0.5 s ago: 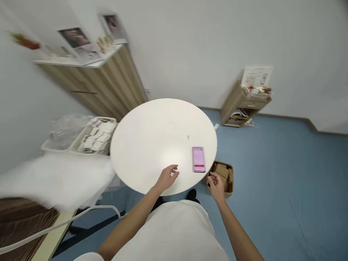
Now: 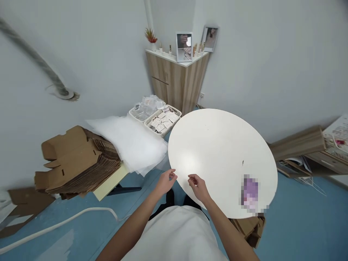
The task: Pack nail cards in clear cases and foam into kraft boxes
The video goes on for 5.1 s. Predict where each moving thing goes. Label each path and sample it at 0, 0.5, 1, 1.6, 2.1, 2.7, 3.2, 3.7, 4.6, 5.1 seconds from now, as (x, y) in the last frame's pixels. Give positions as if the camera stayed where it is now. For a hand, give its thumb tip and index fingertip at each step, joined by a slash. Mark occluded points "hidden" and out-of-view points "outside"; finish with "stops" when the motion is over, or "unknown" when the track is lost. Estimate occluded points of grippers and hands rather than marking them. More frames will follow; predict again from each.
white card of press-on nails: hidden hidden (156, 123) (156, 123) (157, 123) (170, 132) (204, 169) (213, 177) (210, 178) (209, 177)
left hand: (177, 176)/(177, 171) (168, 164)/(168, 161) (157, 137)/(156, 135) (153, 121)/(153, 121) (153, 122)/(154, 122) (165, 131)/(165, 132) (200, 167)/(197, 168) (211, 178)/(208, 175) (204, 182)/(207, 166) (204, 181)/(209, 167)
right hand: (190, 181)/(188, 178) (182, 163)/(181, 163) (165, 141)/(164, 141) (156, 128)/(157, 124) (156, 126)/(159, 123) (173, 132)/(175, 131) (210, 170)/(209, 168) (222, 187)/(218, 184) (219, 179)/(218, 175) (213, 187)/(218, 174)

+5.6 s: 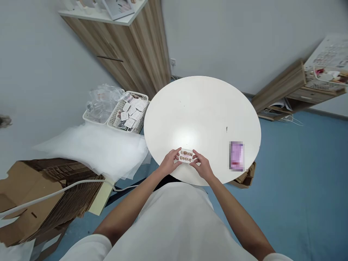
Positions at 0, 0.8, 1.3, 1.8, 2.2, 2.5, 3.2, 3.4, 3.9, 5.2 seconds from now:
white card of press-on nails: (186, 156) (156, 138) (154, 136) (152, 130) (151, 127) stops
left hand: (182, 163)/(183, 148) (150, 142)/(152, 132) (149, 142)/(150, 131) (148, 139)/(147, 128) (147, 135)/(146, 125) (147, 136)/(146, 124) (147, 139)/(147, 130) (146, 142)/(147, 136) (130, 165)/(130, 160) (93, 153)/(94, 148)
right hand: (191, 164)/(193, 150) (159, 143)/(160, 133) (157, 142)/(160, 132) (151, 137)/(157, 128) (149, 134)/(156, 125) (149, 135)/(156, 125) (151, 147)/(158, 138) (157, 154)/(161, 146) (160, 158)/(161, 154) (113, 146)/(115, 142)

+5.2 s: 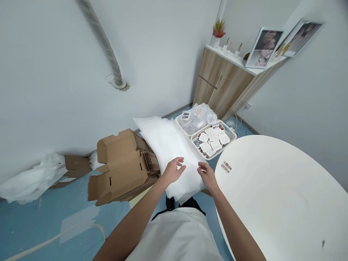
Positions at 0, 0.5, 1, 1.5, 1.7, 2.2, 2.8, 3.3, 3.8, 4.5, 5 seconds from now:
clear hinged plastic case: hidden (190, 129) (189, 129) (191, 130) (196, 148) (221, 228) outside outside outside outside outside
left hand: (185, 166)/(185, 160) (189, 133)/(188, 128) (187, 134)/(187, 126) (190, 135)/(184, 122) (192, 151)/(186, 141) (214, 227)/(211, 212) outside outside outside outside outside
right hand: (199, 169)/(198, 164) (195, 135)/(194, 129) (192, 132)/(191, 129) (198, 134)/(200, 131) (205, 152)/(208, 149) (233, 250)/(232, 238) outside outside outside outside outside

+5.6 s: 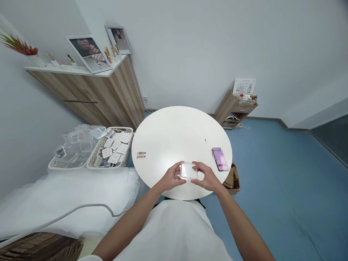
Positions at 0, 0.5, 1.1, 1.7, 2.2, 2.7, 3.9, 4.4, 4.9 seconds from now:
clear hinged plastic case: (189, 171) (188, 174) (190, 169) (189, 165) (188, 163) stops
left hand: (186, 182)/(185, 163) (183, 182)/(183, 173) (185, 184)/(185, 175) (185, 175)/(182, 169) (184, 171)/(183, 168) (182, 172)/(181, 168) (138, 161)/(136, 152) (138, 161)/(138, 152) (140, 163)/(140, 153)
right hand: (193, 183)/(192, 170) (195, 175)/(193, 169) (197, 163)/(192, 167) (196, 174)/(195, 168) (195, 170)/(193, 166) (195, 175)/(194, 166) (150, 164)/(149, 155) (147, 160)/(147, 151) (148, 162)/(148, 152)

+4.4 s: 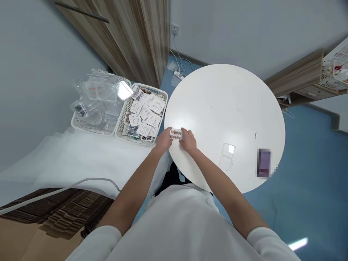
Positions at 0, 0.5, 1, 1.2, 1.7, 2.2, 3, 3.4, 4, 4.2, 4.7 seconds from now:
white card of press-on nails: (176, 134) (178, 137) (206, 163) (220, 171) (225, 163) (225, 161) (225, 161) (229, 169) (241, 183) (242, 189) (238, 192)
clear hinged plastic case: (227, 156) (227, 156) (227, 156) (227, 156) (227, 156) (227, 156) (226, 156) (230, 163) (243, 176) (244, 180) (240, 187)
left hand: (171, 139)/(172, 128) (174, 143)/(175, 131) (201, 168)/(204, 154) (215, 176)/(219, 163) (220, 168)/(223, 157) (219, 167)/(222, 156) (222, 170)/(217, 159) (227, 171)/(223, 167) (238, 184)/(232, 177) (236, 189)/(232, 180) (230, 190)/(227, 184)
right hand: (181, 140)/(181, 129) (183, 144)/(184, 132) (210, 170)/(212, 156) (222, 178)/(225, 164) (228, 170)/(230, 158) (227, 168)/(229, 158) (228, 170)/(228, 156) (234, 177)/(233, 163) (259, 173)/(248, 169) (261, 180)/(251, 172) (263, 194)/(248, 183)

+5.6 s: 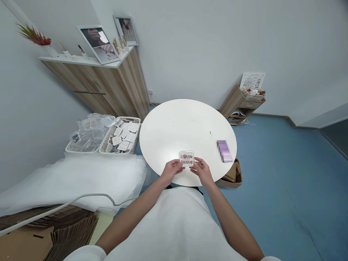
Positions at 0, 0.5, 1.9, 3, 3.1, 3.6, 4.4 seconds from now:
white card of press-on nails: (187, 159) (193, 157) (173, 161) (147, 143) stops
clear hinged plastic case: (187, 159) (193, 158) (174, 162) (147, 143) stops
left hand: (183, 163)/(185, 162) (190, 164)/(189, 160) (172, 167)/(168, 158) (147, 153)/(144, 144) (146, 152)/(143, 144) (147, 160)/(143, 152) (150, 179)/(148, 175)
right hand: (195, 163)/(195, 158) (200, 164)/(200, 160) (180, 169)/(177, 158) (149, 154)/(154, 143) (148, 153)/(153, 143) (153, 164)/(156, 151) (164, 173)/(162, 169)

